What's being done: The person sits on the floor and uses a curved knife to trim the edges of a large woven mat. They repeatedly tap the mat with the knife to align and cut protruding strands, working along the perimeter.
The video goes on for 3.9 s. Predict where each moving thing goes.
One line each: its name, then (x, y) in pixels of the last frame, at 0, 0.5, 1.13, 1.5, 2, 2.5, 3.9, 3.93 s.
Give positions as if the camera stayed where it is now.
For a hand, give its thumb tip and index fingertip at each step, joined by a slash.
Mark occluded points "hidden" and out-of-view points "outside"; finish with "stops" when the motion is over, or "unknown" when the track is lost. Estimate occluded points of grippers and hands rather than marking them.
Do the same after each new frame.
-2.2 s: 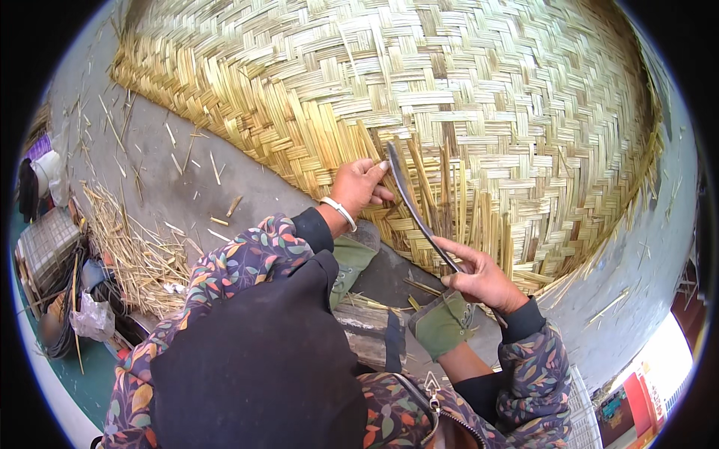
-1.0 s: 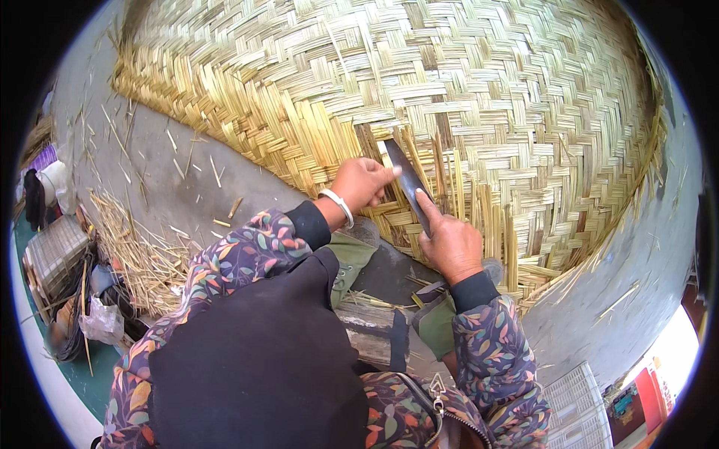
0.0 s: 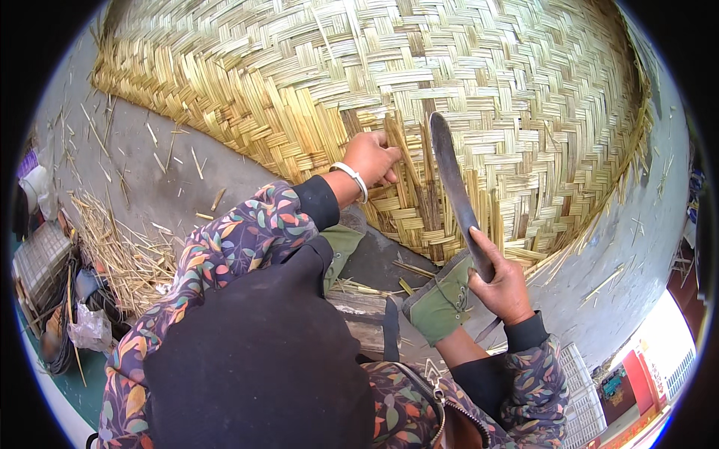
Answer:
curved knife: (463, 211) (419, 229) (432, 207) (420, 193) (415, 189) (470, 246) (457, 213) (458, 207)
left hand: (401, 151)/(400, 151) (398, 158)/(394, 163) (387, 161)/(383, 170) (385, 151)/(384, 162) (391, 148)/(384, 163) (395, 159)/(372, 164) (420, 150)/(425, 126) (415, 147)/(416, 127)
right hand: (475, 276)/(475, 230) (453, 292)/(439, 245) (460, 261)/(449, 220) (434, 241)/(428, 202) (429, 237)/(423, 196) (491, 302)/(486, 262) (509, 244)/(485, 220) (510, 238)/(486, 214)

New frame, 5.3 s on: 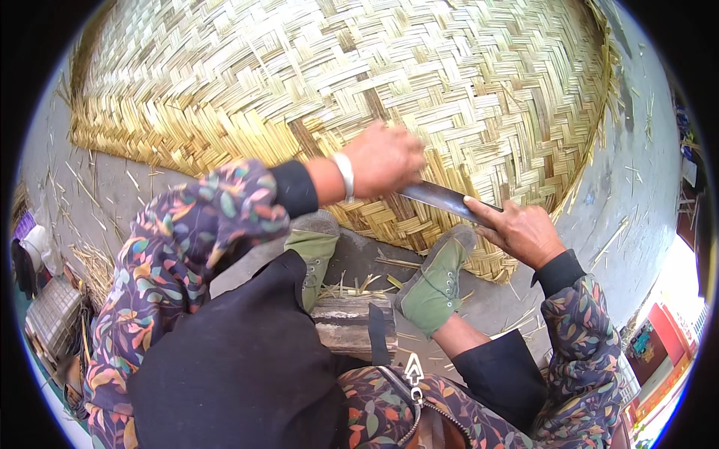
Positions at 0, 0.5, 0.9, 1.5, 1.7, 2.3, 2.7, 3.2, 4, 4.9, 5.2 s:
curved knife: (452, 202) (450, 190) (445, 180) (456, 192) (444, 202) (410, 225) (420, 214) (411, 203) (399, 194) stops
left hand: (408, 183)/(409, 169) (397, 153)/(384, 142) (383, 138)/(380, 137) (362, 213)/(359, 194) (375, 181)/(361, 169) (379, 187)/(376, 185) (378, 190)/(373, 191) (376, 172)/(376, 188) (377, 181)/(379, 198) (360, 158)/(371, 182) (372, 215)/(376, 194)
right hand: (484, 230)/(470, 197) (490, 219)/(475, 185) (479, 207)/(465, 178) (479, 241)/(476, 203) (465, 259)/(464, 223) (442, 268)/(437, 248) (448, 256)/(445, 224) (425, 238)/(422, 203) (410, 230)/(408, 195) (418, 229)/(410, 194) (419, 226)/(410, 190)

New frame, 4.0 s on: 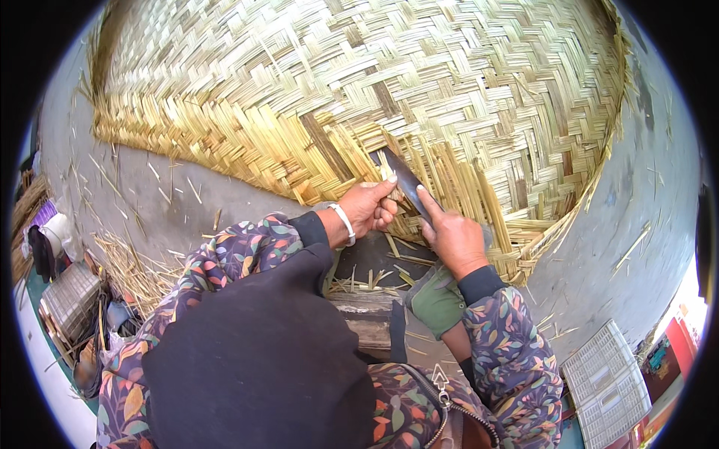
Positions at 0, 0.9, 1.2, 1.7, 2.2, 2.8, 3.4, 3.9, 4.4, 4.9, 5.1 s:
curved knife: (412, 189) (414, 188) (415, 188) (433, 200) (444, 210) (425, 198) (499, 217) (439, 228) (444, 214) (441, 204) (436, 202)
left hand: (390, 175)/(392, 193) (374, 152)/(386, 177) (384, 209)/(388, 188) (380, 227)/(399, 194) (375, 215)/(393, 196) (377, 208)/(391, 182) (401, 161)/(392, 142) (411, 176)/(411, 179) (401, 180)/(392, 185) (399, 171)/(399, 186) (399, 169)/(398, 185)
right hand: (423, 225)/(421, 189) (432, 225)/(423, 188) (433, 222)/(423, 185) (461, 239)/(449, 207) (477, 258)/(466, 223) (448, 239)/(441, 204) (510, 282)/(514, 239) (462, 285)/(458, 241) (468, 263)/(464, 228) (466, 251)/(457, 212) (456, 245)/(447, 207)

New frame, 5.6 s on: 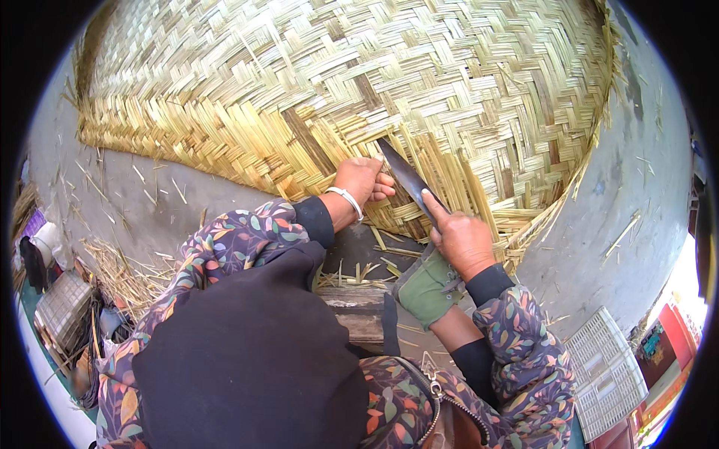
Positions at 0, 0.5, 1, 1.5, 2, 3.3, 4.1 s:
curved knife: (416, 187) (457, 225) (464, 210) (450, 213) (448, 212) (434, 196) (363, 166)
left hand: (385, 156)/(386, 171) (391, 165)/(371, 168) (420, 171)/(418, 167) (414, 179)/(413, 180) (408, 182)/(403, 188) (417, 196)/(386, 201) (339, 205)/(328, 208)
right hand: (438, 230)/(427, 194) (488, 271)/(474, 236) (483, 272)/(482, 227) (479, 274)/(471, 231) (482, 262)/(469, 226) (460, 238)/(444, 201) (395, 212)/(375, 171)

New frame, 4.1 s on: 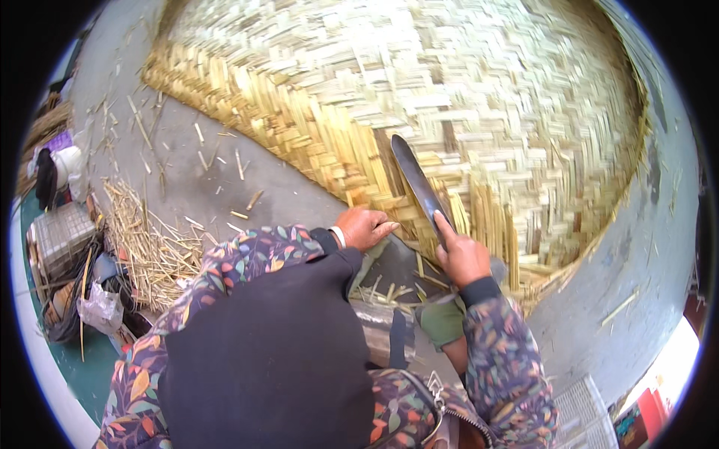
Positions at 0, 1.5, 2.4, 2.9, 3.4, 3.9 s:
curved knife: (427, 198) (569, 399) (558, 407) (546, 442) (602, 301) (564, 213)
left hand: (395, 226)/(382, 227) (322, 258)/(315, 261) (324, 247)/(315, 243) (357, 215)/(346, 208) (380, 135)/(340, 134) (372, 150)/(334, 147)
right hand: (442, 244)/(437, 205) (539, 426)/(550, 408) (534, 424)/(542, 406) outside/(531, 435) (579, 332)/(603, 309) (552, 260)/(572, 226)

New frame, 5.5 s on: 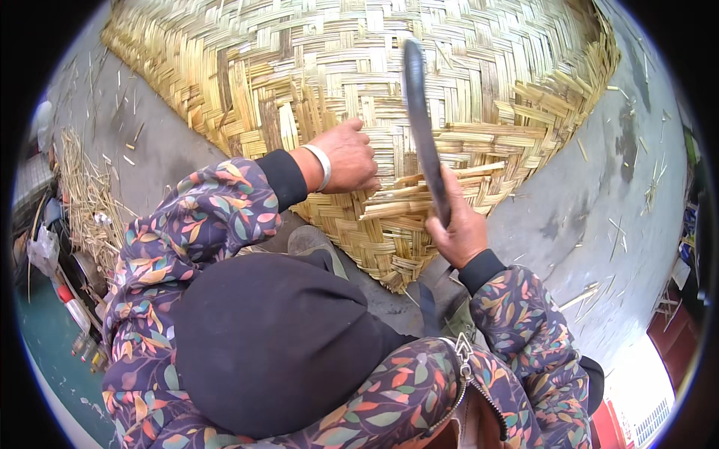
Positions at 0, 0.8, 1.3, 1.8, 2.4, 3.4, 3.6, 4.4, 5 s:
curved knife: (428, 155) (391, 136) (393, 133) (402, 153) (313, 196) (334, 151) (333, 151) (325, 221) (352, 175)
left hand: (373, 183)/(351, 172) (360, 177)/(376, 149) (270, 104)/(270, 99) (312, 104)/(317, 103) (308, 125)/(308, 131) (310, 114)/(311, 127) (315, 130)/(302, 138) (327, 128)/(324, 136) (309, 123)/(314, 134)
right hand: (437, 217)/(449, 164) (413, 182)/(411, 143) (413, 182)/(417, 140) (414, 224)/(415, 174) (344, 248)/(336, 211) (345, 195)/(348, 160) (346, 199)/(349, 164) (379, 286)/(354, 237) (372, 228)/(371, 191)

